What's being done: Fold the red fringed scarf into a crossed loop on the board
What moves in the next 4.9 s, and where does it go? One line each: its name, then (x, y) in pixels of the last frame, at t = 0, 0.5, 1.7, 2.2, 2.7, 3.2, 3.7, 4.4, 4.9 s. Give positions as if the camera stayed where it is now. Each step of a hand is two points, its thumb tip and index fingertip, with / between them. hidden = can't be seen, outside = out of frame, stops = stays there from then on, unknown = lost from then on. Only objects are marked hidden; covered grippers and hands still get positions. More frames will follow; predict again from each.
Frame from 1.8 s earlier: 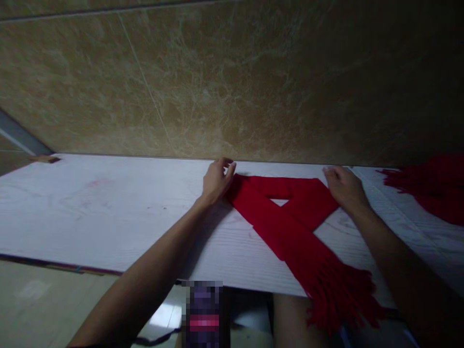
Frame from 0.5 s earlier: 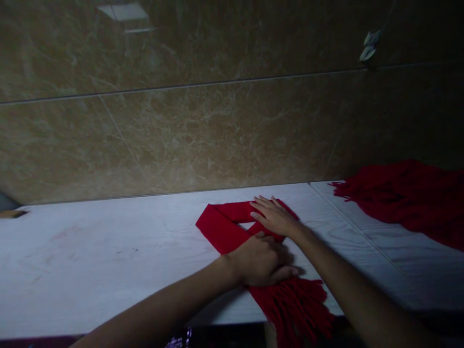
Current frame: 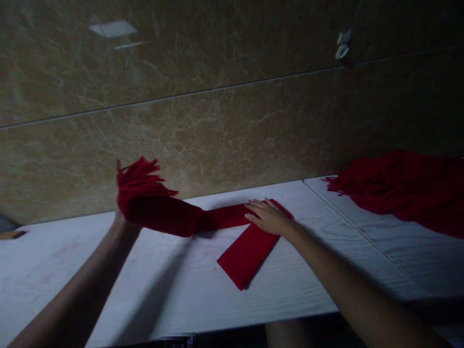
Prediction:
red fringed scarf: (226, 217) (217, 216) (207, 220) (225, 218) stops
right hand: (245, 215)/(242, 207) (246, 216)/(241, 208) (254, 204)/(251, 194) (253, 206)/(252, 195) (253, 209)/(253, 201) stops

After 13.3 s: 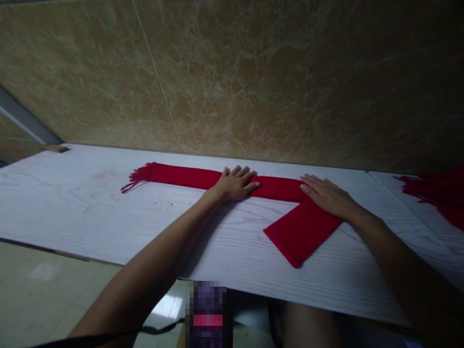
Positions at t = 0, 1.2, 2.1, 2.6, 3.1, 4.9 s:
left hand: (259, 185)/(256, 173) (259, 185)/(256, 173) (258, 186)/(256, 174) (259, 186)/(256, 174) (245, 179)/(242, 169) unknown

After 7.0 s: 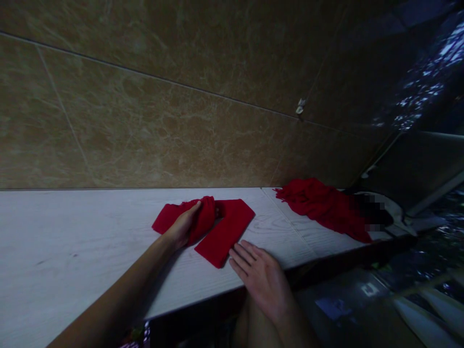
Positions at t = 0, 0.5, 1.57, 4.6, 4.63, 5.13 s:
red fringed scarf: (210, 222) (209, 221) (211, 223) (223, 232) (223, 232) (226, 229)
left hand: (203, 204)/(215, 204) (204, 205)/(215, 204) (205, 203)/(216, 204) (212, 254)/(221, 251) (212, 253)/(222, 250) (213, 254)/(227, 245)
right hand: (252, 250)/(242, 242) (240, 244)/(236, 237) (230, 238)/(224, 237) (212, 232)/(210, 227) (212, 226)/(211, 222) unknown

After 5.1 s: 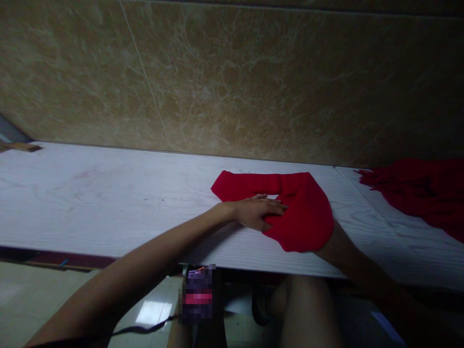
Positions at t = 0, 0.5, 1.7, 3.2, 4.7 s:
red fringed scarf: (287, 208) (278, 205) (276, 209) (274, 216) (275, 193)
left hand: (268, 230)/(286, 226) (267, 222)/(274, 227) (267, 215)/(254, 219) (242, 172)/(230, 186) (238, 183)/(236, 178)

